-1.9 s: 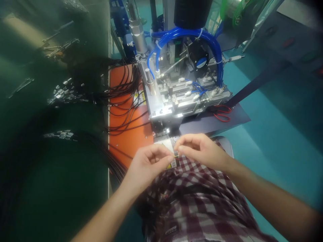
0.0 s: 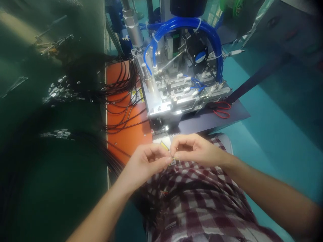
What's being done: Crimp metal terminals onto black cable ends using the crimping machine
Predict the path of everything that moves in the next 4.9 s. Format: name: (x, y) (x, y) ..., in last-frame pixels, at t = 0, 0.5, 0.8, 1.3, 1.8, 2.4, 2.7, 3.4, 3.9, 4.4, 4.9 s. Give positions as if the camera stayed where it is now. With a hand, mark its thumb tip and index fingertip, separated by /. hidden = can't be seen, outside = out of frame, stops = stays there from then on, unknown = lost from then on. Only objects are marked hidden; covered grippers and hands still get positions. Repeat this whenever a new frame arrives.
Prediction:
black cable with stripped wire ends: (172, 158) (171, 157) (168, 140) (168, 143) (164, 137) (163, 131) (164, 131) (165, 133) stops
left hand: (174, 159)/(169, 162) (174, 158)/(173, 160) (169, 143)/(165, 146) (171, 144)/(167, 147) (164, 136)/(161, 140) (164, 129)/(159, 137) (166, 131)/(160, 139) (165, 132)/(160, 140) stops
right hand: (173, 157)/(173, 158) (175, 151)/(175, 157) (173, 132)/(170, 132) (207, 153)/(207, 155) (166, 140)/(166, 138) (166, 133)/(166, 134) (165, 130)/(166, 134) (174, 135)/(167, 129) (173, 136)/(167, 134) (166, 135)/(167, 137) (164, 134)/(166, 138)

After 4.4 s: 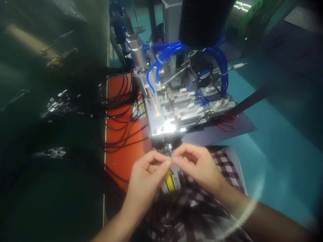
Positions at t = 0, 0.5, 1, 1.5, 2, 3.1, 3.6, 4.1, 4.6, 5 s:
black cable with stripped wire ends: (171, 159) (170, 159) (172, 162) stops
left hand: (172, 160)/(168, 165) (171, 160)/(167, 165) (174, 165)/(172, 159) (173, 166)/(173, 160) (175, 167)/(172, 168) (173, 164)/(170, 168) (174, 166)/(169, 171) stops
right hand: (172, 159)/(173, 161) (169, 160)/(171, 163) (171, 163)/(172, 165) (172, 165)/(173, 168) (176, 168)/(178, 173) (176, 165)/(174, 165) (173, 167)/(174, 166) (172, 166)/(174, 168) (181, 165)/(182, 164) (181, 168)/(176, 170)

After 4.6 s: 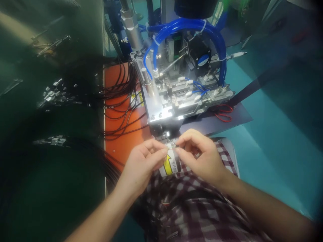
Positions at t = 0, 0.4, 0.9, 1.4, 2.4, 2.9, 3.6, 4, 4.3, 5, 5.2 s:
black cable with stripped wire ends: (170, 147) (169, 148) (170, 149) (170, 148) (172, 153) (173, 154) (170, 136) (173, 135) (173, 135) (178, 145) (177, 142)
left hand: (171, 149)/(166, 154) (170, 149)/(166, 154) (171, 150)/(167, 155) (169, 150)/(166, 155) (173, 156)/(172, 157) (175, 156)/(172, 157) (171, 135)/(166, 142) (173, 135)/(169, 140) (175, 132)/(171, 137) (181, 150)/(179, 151) (180, 146)/(178, 147)
right hand: (177, 149)/(178, 148) (177, 151)/(172, 152) (179, 149)/(176, 150) (177, 150)/(174, 149) (178, 150)/(179, 156) (174, 150)/(177, 155) (174, 132)/(174, 138) (175, 134)/(177, 140) (173, 134)/(175, 140) (181, 142)/(184, 145) (178, 139)/(180, 144)

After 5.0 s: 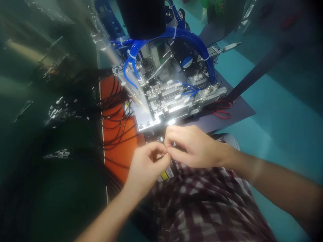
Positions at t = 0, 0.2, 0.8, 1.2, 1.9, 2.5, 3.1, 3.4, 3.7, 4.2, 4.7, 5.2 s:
black cable with stripped wire ends: (168, 152) (166, 149) (165, 147) (165, 145) (163, 145) (163, 147) (164, 146) (164, 146) (164, 144) (162, 141) (162, 141) (159, 139)
left hand: (171, 156)/(169, 158) (170, 153)/(169, 154) (167, 150)/(165, 154) (165, 145)/(163, 150) (163, 145)/(160, 152) (163, 145)/(161, 152) (164, 146)/(161, 152) (164, 145)/(161, 151) (163, 146)/(162, 149) (160, 142)/(162, 140) (160, 140)/(158, 142) (150, 145)/(155, 143)
right hand: (169, 149)/(172, 152) (166, 147)/(169, 151) (166, 146)/(166, 147) (163, 142)/(166, 148) (163, 144)/(166, 149) (162, 148)/(166, 151) (165, 147)/(167, 150) (165, 145)/(165, 147) (164, 146)/(166, 148) (163, 140)/(165, 142) (163, 140)/(165, 143) (165, 135)/(168, 139)

